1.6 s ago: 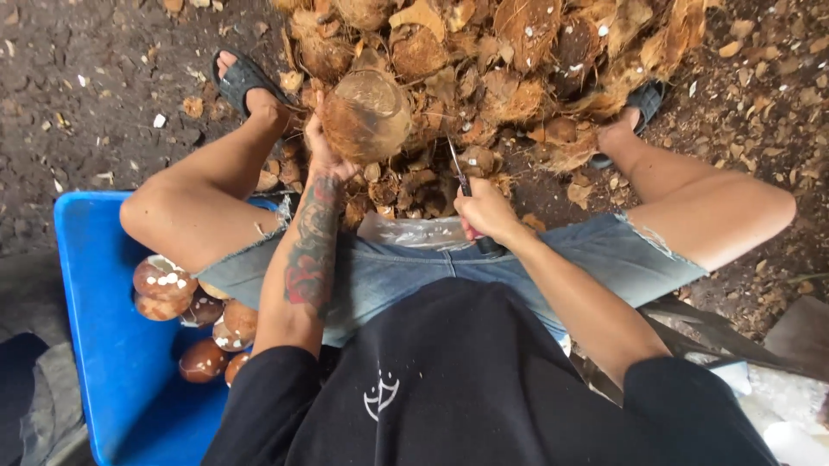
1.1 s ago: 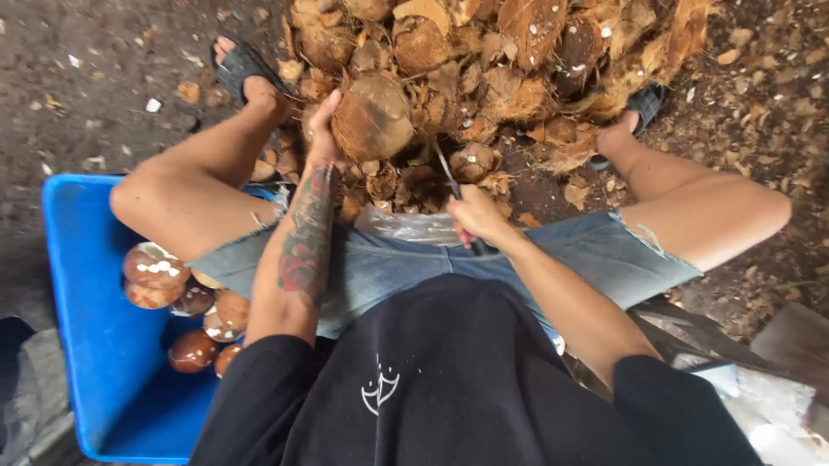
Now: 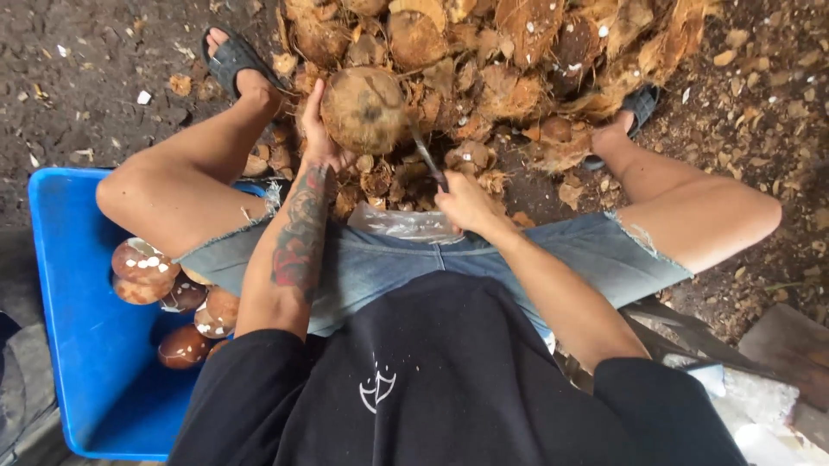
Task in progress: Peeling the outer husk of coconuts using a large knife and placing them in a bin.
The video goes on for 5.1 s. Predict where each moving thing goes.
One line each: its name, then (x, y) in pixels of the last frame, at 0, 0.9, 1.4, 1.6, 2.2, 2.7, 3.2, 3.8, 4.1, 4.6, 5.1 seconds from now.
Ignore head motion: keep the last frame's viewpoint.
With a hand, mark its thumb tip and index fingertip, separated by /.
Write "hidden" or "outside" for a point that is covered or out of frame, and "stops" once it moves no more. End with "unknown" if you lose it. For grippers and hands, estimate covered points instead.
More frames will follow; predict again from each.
brown coconut: (364, 110) (359, 104) (365, 98) (370, 102) (353, 110) (367, 120) (364, 123) (362, 114) (377, 125) (372, 118) (366, 106)
large curved knife: (430, 162) (540, 168) (451, 112) (547, 127) (487, 109) (423, 150) (453, 180) (425, 158) (444, 134) (441, 154) (477, 115)
left hand: (318, 82)/(367, 78) (312, 78)/(359, 75) (319, 83)/(366, 73) (324, 85)/(361, 76) (308, 89)/(351, 73) (332, 86)/(363, 83) (343, 89)/(363, 89) (329, 83)/(357, 81) (347, 97)/(361, 92) (343, 92)/(370, 92) (337, 83)/(363, 73)
right hand: (441, 196)/(441, 200) (464, 192)/(468, 201) (429, 204)/(438, 196) (445, 191)/(454, 198) (457, 201)/(464, 200) (446, 203)/(445, 206) (461, 225)/(449, 203) (448, 202)/(445, 204) (459, 190)/(455, 180) (457, 198)/(452, 200) (447, 184)/(454, 189)

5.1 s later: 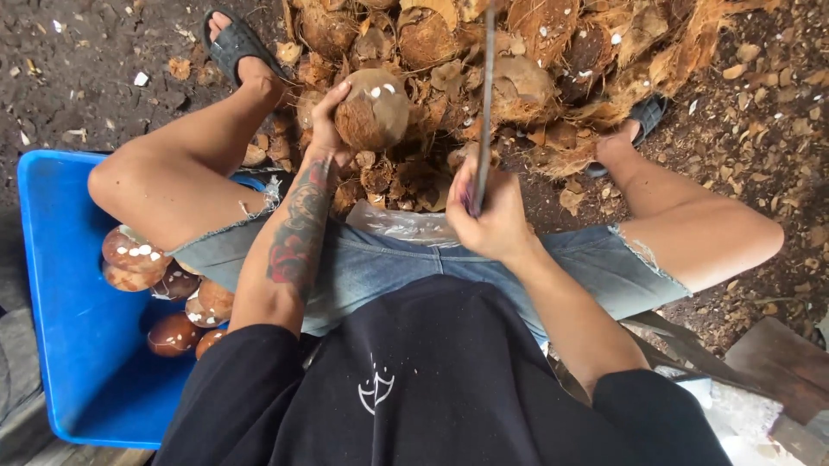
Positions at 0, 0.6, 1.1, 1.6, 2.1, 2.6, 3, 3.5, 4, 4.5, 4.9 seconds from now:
large curved knife: (486, 129) (451, 150) (426, 150) (409, 133) (430, 145) (440, 143) (439, 141) (450, 132) (482, 166) (508, 208) (428, 155)
left hand: (344, 86)/(370, 75) (346, 85)/(367, 74) (341, 85)/(365, 72) (330, 80)/(361, 72) (326, 74)/(364, 69) (332, 75)/(363, 66) (338, 84)/(367, 68) (330, 74)/(368, 68) (335, 82)/(361, 79) (334, 82)/(367, 81) (341, 77)/(375, 70)
right hand: (451, 197)/(458, 203) (442, 205)/(447, 197) (434, 190)/(433, 184) (429, 181)/(428, 177) (423, 193)/(428, 194) (436, 189)/(439, 189) (438, 182)/(433, 184) (449, 178)/(445, 176) (437, 204)/(439, 207) (443, 215)/(452, 217) (432, 205)/(430, 200)

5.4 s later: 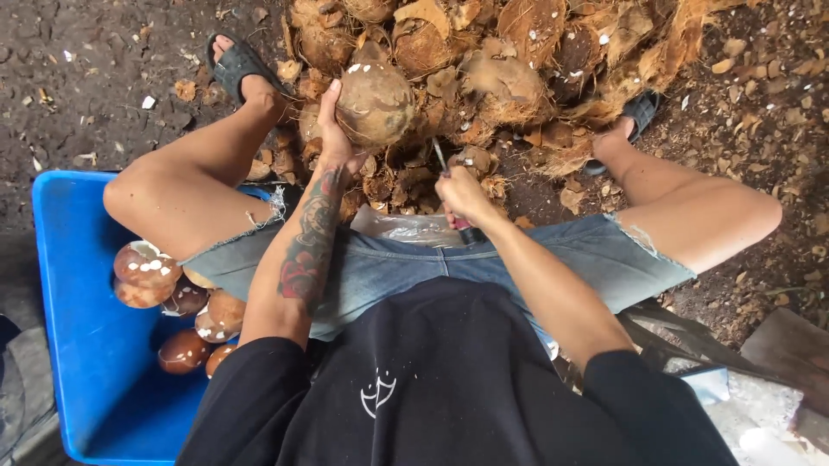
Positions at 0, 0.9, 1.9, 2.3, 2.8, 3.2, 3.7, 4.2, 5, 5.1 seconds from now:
large curved knife: (440, 157) (449, 133) (448, 157) (467, 178) (528, 207) (453, 143) (468, 159) (457, 163) (518, 160) (454, 164)
left hand: (332, 83)/(369, 79) (327, 86)/(370, 79) (351, 90)/(377, 87) (344, 87)/(367, 83) (347, 89)/(367, 78) (349, 97)/(376, 79) (316, 95)/(360, 75) (336, 92)/(370, 77) stops
right hand: (442, 191)/(437, 191) (448, 190)/(449, 190) (446, 195)/(444, 189) (442, 199)/(448, 209) (445, 203)/(454, 214) (451, 187)/(448, 186) (460, 184)/(458, 197) (458, 198)/(455, 206) (445, 198)/(464, 205) (440, 202)/(454, 197)

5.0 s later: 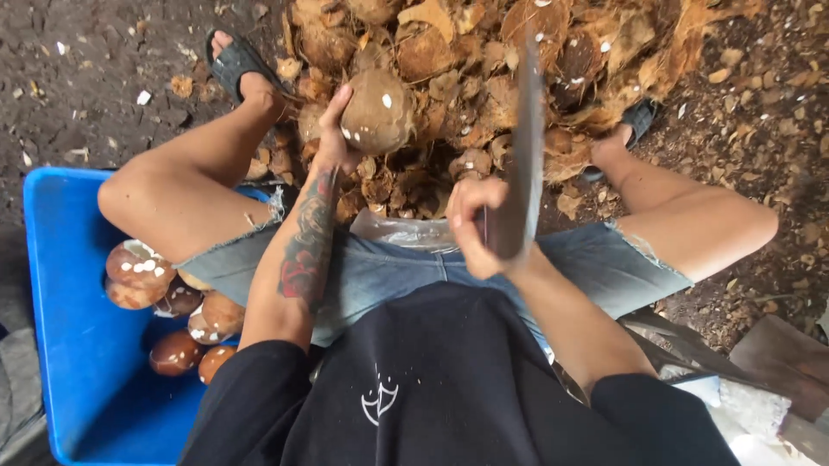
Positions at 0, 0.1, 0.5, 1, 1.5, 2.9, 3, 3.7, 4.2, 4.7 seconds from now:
large curved knife: (523, 168) (457, 169) (488, 136) (462, 133) (461, 150) (434, 137) (458, 165) (453, 149) (451, 163) (447, 168)
left hand: (345, 89)/(368, 77) (343, 92)/(368, 81) (351, 90)/(381, 83) (348, 90)/(376, 74) (351, 95)/(382, 73) (345, 89)/(371, 81) (333, 82)/(367, 72) (346, 96)/(385, 86) (335, 89)/(368, 82) (338, 93)/(363, 86)
right hand: (448, 205)/(468, 212) (442, 206)/(456, 202) (458, 201)/(461, 204) (462, 196)/(459, 194) (466, 193)/(464, 189) (462, 203)/(473, 212) (444, 191)/(444, 208) (455, 190)/(448, 191) (446, 203)/(447, 213) (440, 203)/(441, 208)

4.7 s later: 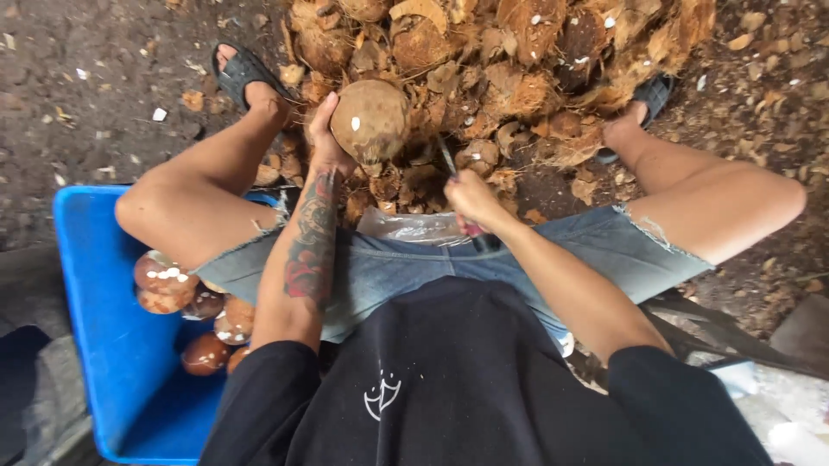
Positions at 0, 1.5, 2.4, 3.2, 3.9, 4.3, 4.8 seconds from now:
large curved knife: (448, 158) (465, 110) (508, 181) (439, 160) (430, 138) (435, 154) (439, 130)
left hand: (331, 93)/(357, 83) (320, 97)/(371, 67) (334, 93)/(373, 91) (327, 90)/(363, 82) (329, 90)/(361, 84) (320, 89)/(353, 80) (345, 91)/(376, 80)
right hand: (443, 194)/(446, 199) (450, 170)/(453, 162) (451, 195)/(458, 199) (431, 194)/(435, 203) (445, 206)/(450, 211) (443, 228)/(436, 228) (447, 189)/(445, 190)

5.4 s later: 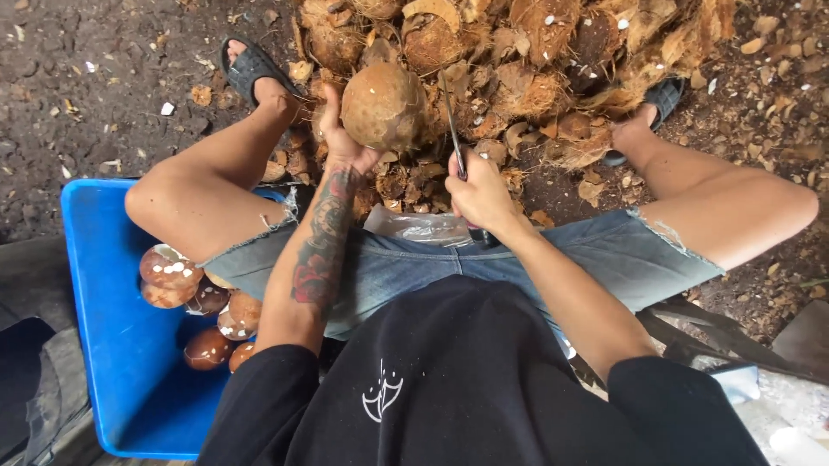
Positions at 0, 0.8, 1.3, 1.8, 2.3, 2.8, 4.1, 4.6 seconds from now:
large curved knife: (455, 135) (505, 178) (496, 138) (440, 132) (559, 213) (492, 151) (428, 143) (445, 134)
left hand: (326, 91)/(383, 75) (346, 89)/(376, 85) (348, 87)/(383, 83) (332, 83)/(372, 72) (337, 94)/(368, 85) (340, 92)/(366, 85) (338, 80)/(370, 78) (347, 76)/(378, 78)
right hand: (455, 183)/(452, 180) (451, 204)/(455, 210) (455, 200)/(456, 206) (446, 194)/(444, 191) (449, 209)/(452, 211) (454, 193)/(455, 202) (445, 191)/(446, 190) (450, 193)/(457, 198)

